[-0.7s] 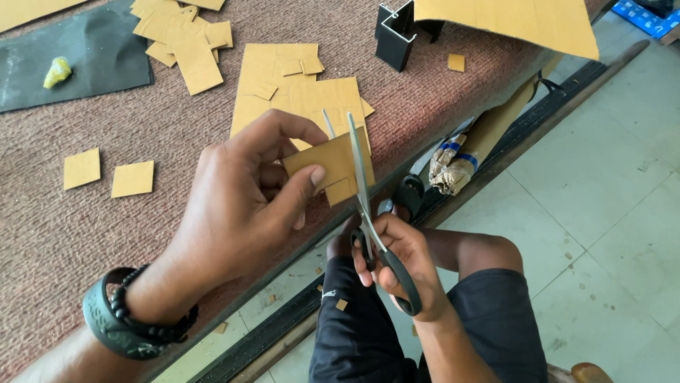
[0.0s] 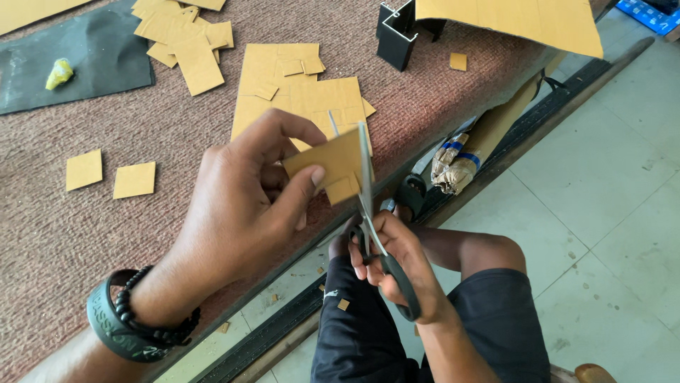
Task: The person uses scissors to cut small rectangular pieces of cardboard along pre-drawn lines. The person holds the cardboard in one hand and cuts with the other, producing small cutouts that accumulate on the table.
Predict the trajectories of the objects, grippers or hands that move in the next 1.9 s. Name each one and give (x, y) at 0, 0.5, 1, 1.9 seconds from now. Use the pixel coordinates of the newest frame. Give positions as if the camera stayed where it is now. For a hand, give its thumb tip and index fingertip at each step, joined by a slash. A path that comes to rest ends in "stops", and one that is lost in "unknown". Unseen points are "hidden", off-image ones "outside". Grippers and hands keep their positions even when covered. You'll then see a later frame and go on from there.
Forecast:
left hand: (316, 171)/(318, 150) (317, 172)/(319, 151) (317, 170)/(320, 153) (321, 161)/(317, 170)
right hand: (383, 281)/(359, 247) (381, 283)/(358, 247) (381, 281)/(360, 245) (366, 279)/(358, 254)

